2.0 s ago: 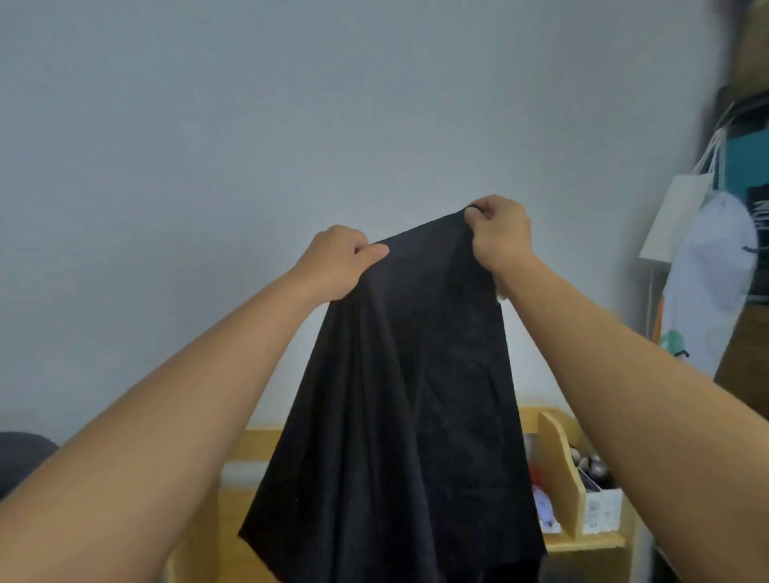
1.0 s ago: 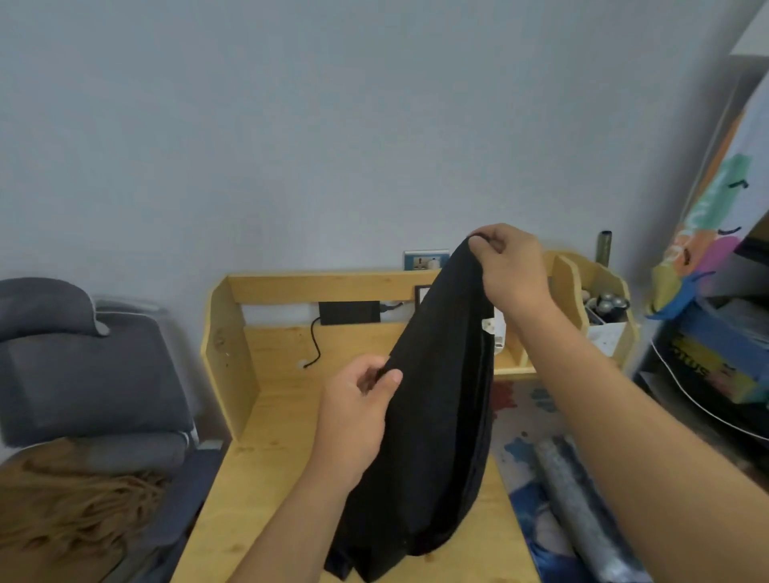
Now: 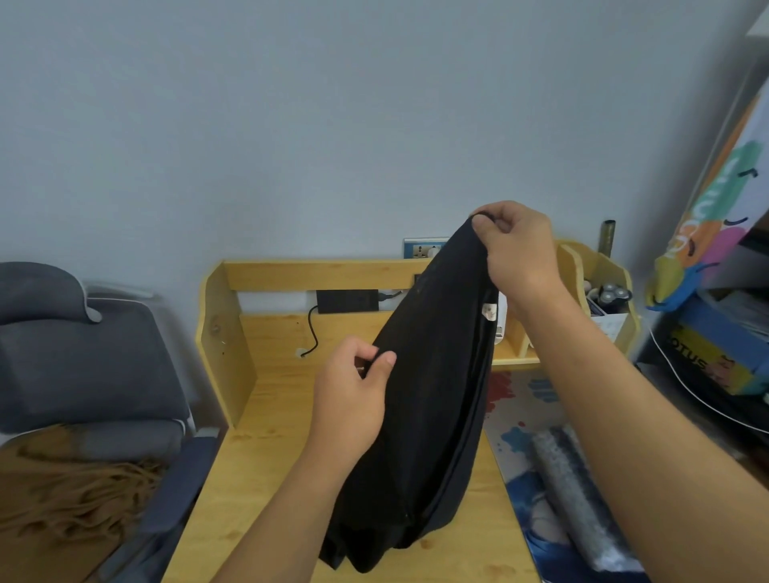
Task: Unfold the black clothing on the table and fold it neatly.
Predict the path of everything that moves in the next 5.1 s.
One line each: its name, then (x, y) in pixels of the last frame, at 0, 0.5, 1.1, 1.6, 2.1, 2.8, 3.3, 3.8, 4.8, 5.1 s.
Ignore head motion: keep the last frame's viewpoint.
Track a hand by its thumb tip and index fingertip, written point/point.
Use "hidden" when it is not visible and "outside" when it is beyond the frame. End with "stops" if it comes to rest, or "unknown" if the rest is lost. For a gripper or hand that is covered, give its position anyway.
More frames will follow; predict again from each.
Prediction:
black clothing: (423, 403) (408, 431) (403, 445) (433, 434) (426, 432) (436, 450) (449, 451) (440, 435) (413, 318) (414, 377)
left hand: (389, 350)/(384, 359) (387, 326)/(379, 286) (386, 340)/(392, 344) (411, 365)/(389, 344) (349, 387)/(365, 372) (399, 421)/(393, 403) (385, 458)/(390, 455) (351, 403)/(359, 411) (288, 245)/(288, 252) (256, 261)/(266, 267)
right hand: (480, 215)/(470, 213) (431, 235)/(424, 251) (393, 324)/(400, 333) (434, 297)/(418, 294) (448, 293)/(437, 296) (445, 322)/(433, 325) (469, 314)/(453, 311) (490, 291)/(478, 294) (500, 149)/(495, 160) (466, 235)/(460, 240)

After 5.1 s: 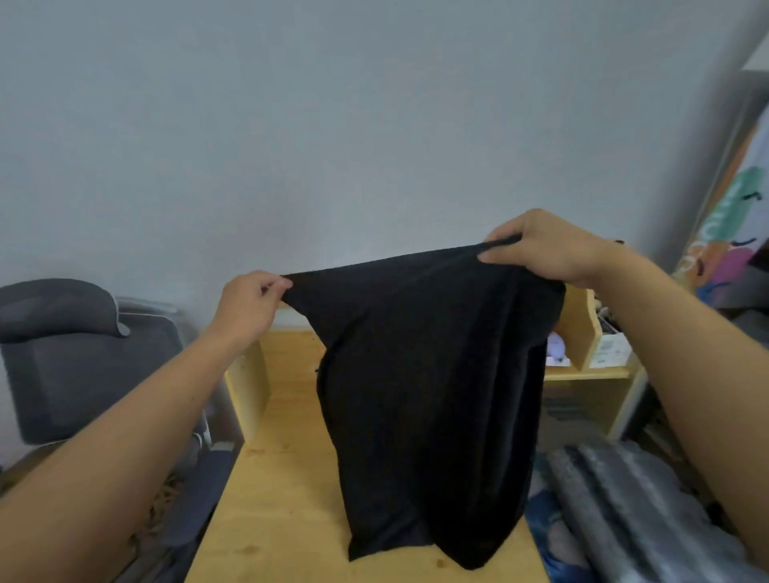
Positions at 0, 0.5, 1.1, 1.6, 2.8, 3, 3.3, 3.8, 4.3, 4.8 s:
black clothing: (433, 391) (431, 473) (430, 510) (445, 512) (395, 447) (398, 443) (410, 460) (441, 521) (443, 549) (435, 546)
left hand: (284, 279)/(292, 285) (375, 381)/(364, 328) (392, 469)/(401, 480) (402, 486)/(411, 482) (276, 338)/(277, 347) (263, 340)/(269, 349) (269, 352)/(282, 355) (361, 427)/(371, 435) (422, 463)/(429, 475) (420, 472)/(430, 481)
right hand: (482, 256)/(476, 261) (436, 386)/(428, 388) (480, 400)/(451, 364) (461, 417)/(454, 395) (535, 419)/(516, 414) (526, 408)/(509, 407) (523, 425)/(512, 431) (542, 448)/(540, 445) (427, 480)/(436, 460) (425, 477)/(419, 454)

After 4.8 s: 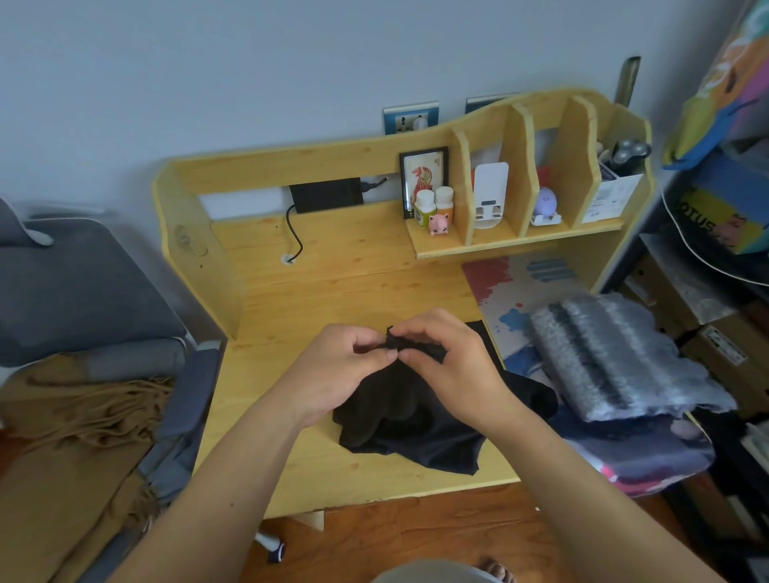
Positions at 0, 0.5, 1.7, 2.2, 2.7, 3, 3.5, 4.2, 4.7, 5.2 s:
black clothing: (415, 415) (416, 414) (382, 359) (388, 362) (395, 365) (392, 361) (376, 355) (391, 290) (418, 353) (354, 374)
left hand: (396, 348)/(406, 355) (407, 357)/(415, 356) outside (148, 145)/(147, 153) (203, 166)/(211, 184) (301, 138)/(305, 140) (365, 290)/(340, 316) (263, 153)/(271, 172) (235, 144)/(230, 158) (64, 53)/(26, 85)
right hand: (402, 352)/(393, 330) (404, 352)/(403, 347) outside (541, 122)/(542, 117) (534, 138)/(534, 131) (486, 131)/(477, 130) (511, 103)/(500, 98) (470, 81)/(452, 75) outside (467, 70)/(471, 102)

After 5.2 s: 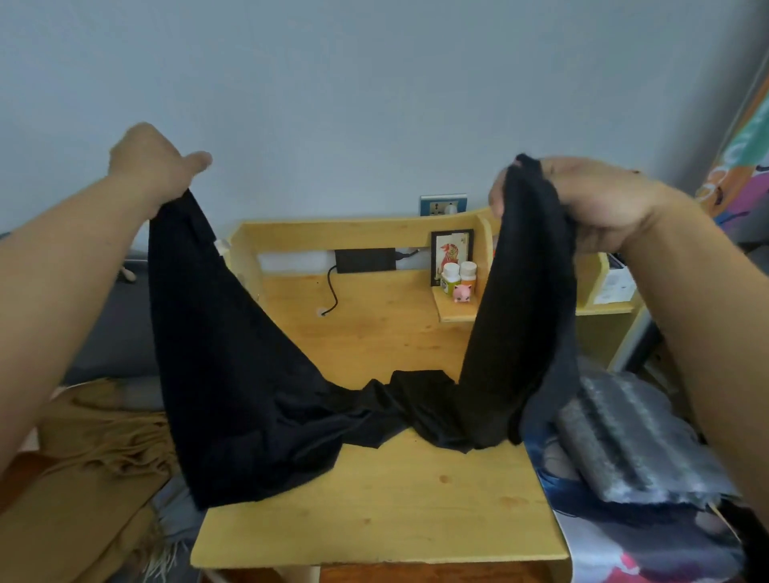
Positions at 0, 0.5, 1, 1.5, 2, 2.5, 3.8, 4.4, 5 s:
black clothing: (390, 406) (391, 408) (388, 462) (387, 461) (384, 458) (382, 457) (381, 462) (383, 464) (382, 355)
left hand: (216, 155)/(187, 173) (250, 458)/(252, 441) (314, 378)/(306, 349) (343, 379)/(339, 361) (360, 386)/(354, 361) (359, 388)/(355, 370) (361, 398)/(362, 390) (372, 404)/(370, 385) (374, 229)/(384, 216)
right hand: (495, 192)/(497, 212) (462, 492)/(481, 495) (348, 399)/(340, 406) (366, 393)/(360, 395) (373, 398)/(366, 393) (371, 398)/(365, 393) (369, 410)/(363, 406) (376, 396)/(372, 386) (361, 179)/(353, 192)

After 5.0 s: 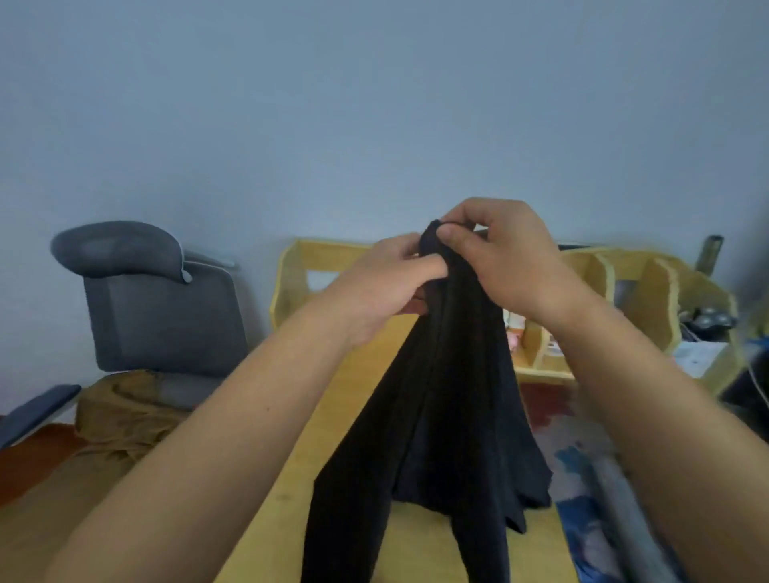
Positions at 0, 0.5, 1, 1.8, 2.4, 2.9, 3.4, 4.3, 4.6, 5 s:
black clothing: (439, 415) (472, 287) (469, 326) (497, 382) (496, 385) (512, 405) (525, 419) (521, 418) (502, 430) (444, 522)
left hand: (446, 278)/(458, 265) (392, 156)/(405, 167) (422, 228)/(438, 181) (434, 396)/(456, 393) (433, 395)/(458, 391) (471, 346)/(450, 361) (556, 378)/(540, 337) (457, 450)/(448, 475) (421, 476)/(401, 488) (393, 452)/(415, 453)
right hand: (440, 226)/(432, 238) (562, 3)/(547, 36) (591, 46)/(572, 79) (551, 164)/(540, 186) (535, 197)/(529, 218) (570, 220)/(563, 238) (571, 227)/(551, 246) (624, 226)/(611, 241) (617, 247)/(602, 254) (424, 488)/(405, 466)

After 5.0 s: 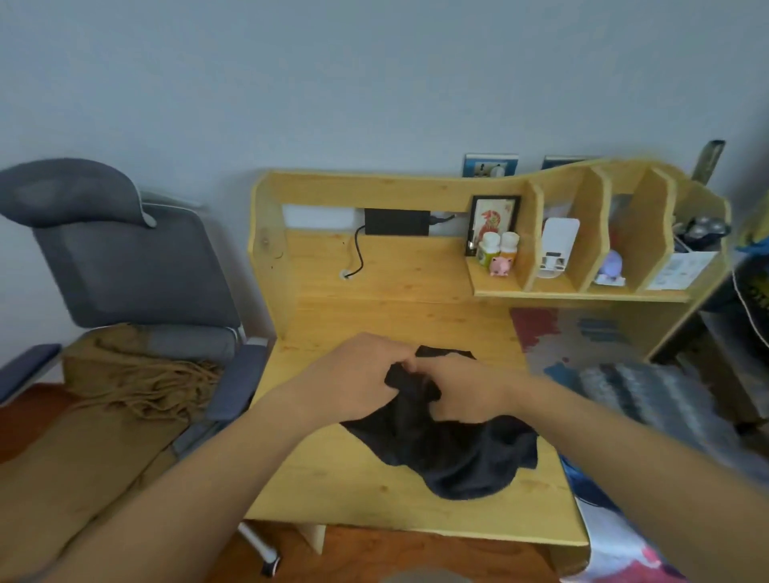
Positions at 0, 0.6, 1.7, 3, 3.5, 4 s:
black clothing: (445, 439) (420, 425) (438, 403) (432, 421) (458, 136) (412, 20)
left hand: (391, 380)/(413, 378) (359, 394)/(352, 409) (351, 455)/(340, 468) (330, 409)/(337, 412) outside unknown
right hand: (423, 410)/(403, 392) (446, 416)/(437, 412) (505, 293)/(489, 288) (528, 388)/(519, 389) outside outside

